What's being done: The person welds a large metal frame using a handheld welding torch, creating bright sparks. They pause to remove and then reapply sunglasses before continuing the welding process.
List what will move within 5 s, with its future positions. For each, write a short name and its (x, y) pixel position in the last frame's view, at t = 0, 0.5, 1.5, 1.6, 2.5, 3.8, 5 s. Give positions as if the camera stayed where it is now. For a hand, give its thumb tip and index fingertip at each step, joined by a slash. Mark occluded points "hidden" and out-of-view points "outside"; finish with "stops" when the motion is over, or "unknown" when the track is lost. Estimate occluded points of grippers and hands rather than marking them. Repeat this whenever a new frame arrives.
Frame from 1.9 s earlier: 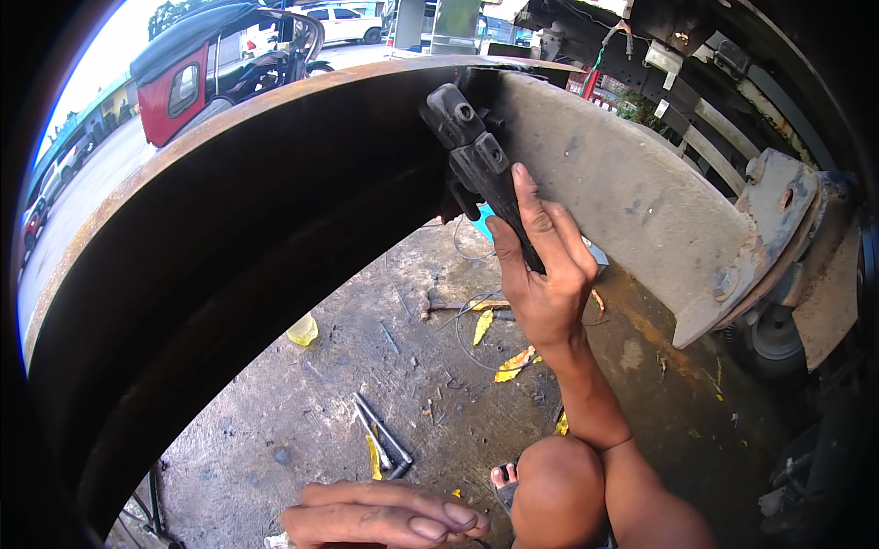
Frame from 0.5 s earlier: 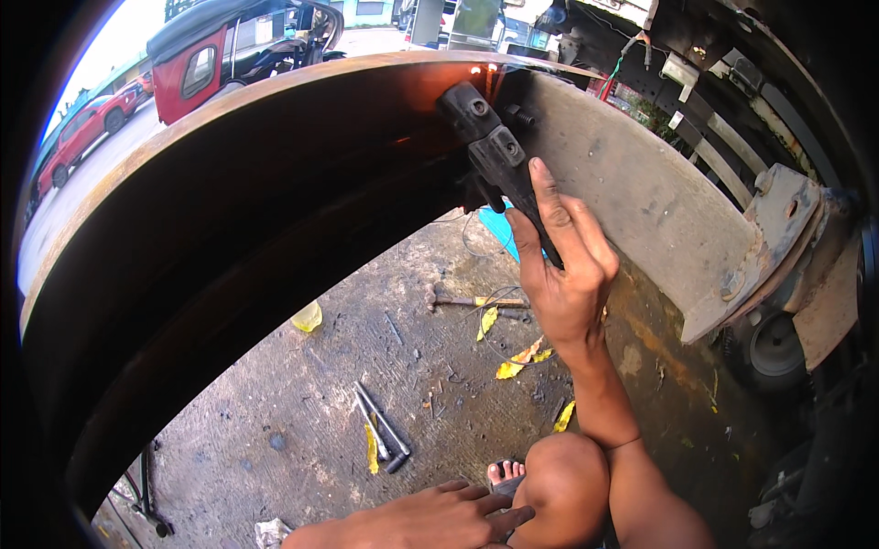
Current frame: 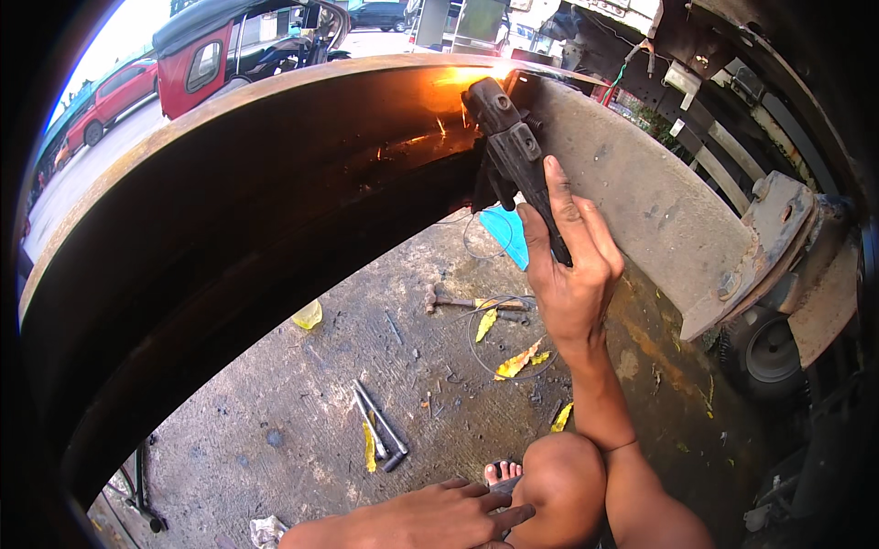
black welding electrode holder: (519, 156) (527, 154) (526, 155) (524, 153) (524, 151) (531, 147) (529, 360)
left hand: (484, 547)/(527, 506) (487, 548)/(527, 512) outside/(517, 522) outside/(523, 518) outside/(526, 508) (485, 545)/(529, 502) outside/(522, 514)
right hand: (531, 210)/(551, 157) (531, 209)/(559, 152) (537, 209)/(556, 150) (536, 207)/(553, 149) (535, 204)/(555, 151) (536, 202)/(559, 149) (510, 382)/(536, 361)

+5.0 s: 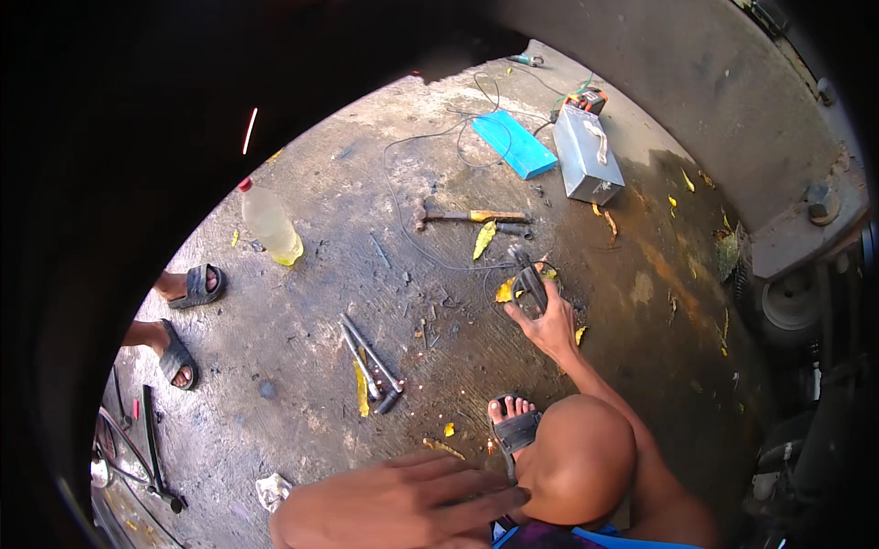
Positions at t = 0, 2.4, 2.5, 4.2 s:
black welding electrode holder: (530, 281) (490, 319) (490, 322) (480, 323)
left hand: (485, 547)/(509, 499) outside outside/(173, 536) (411, 504)/(438, 452)
right hand: (509, 308)/(539, 282) (478, 345)/(494, 323) (476, 350)/(495, 331) (463, 354)/(487, 335)

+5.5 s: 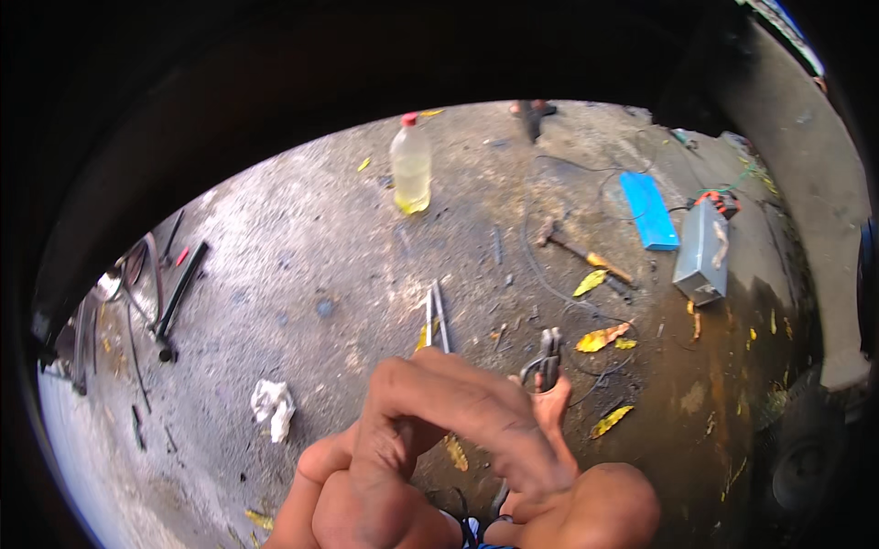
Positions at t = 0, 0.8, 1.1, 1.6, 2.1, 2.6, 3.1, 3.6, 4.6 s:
black welding electrode holder: (548, 366) (439, 330) (458, 308) (495, 323) (467, 404) (463, 441) (407, 441) (400, 459) (496, 378)
left hand: outside/(540, 497) outside/(598, 514) outside/(503, 529) outside/(383, 530) outside outside outside/(210, 503) (135, 518)/(225, 473) (213, 490)/(240, 460)
right hand: (507, 379)/(531, 378) (446, 368)/(453, 333) (460, 350)/(465, 316) (493, 362)/(498, 317) (504, 442)/(463, 384) (506, 482)/(456, 420) (482, 460)/(441, 415) (476, 478)/(446, 434) (552, 417)/(532, 367)

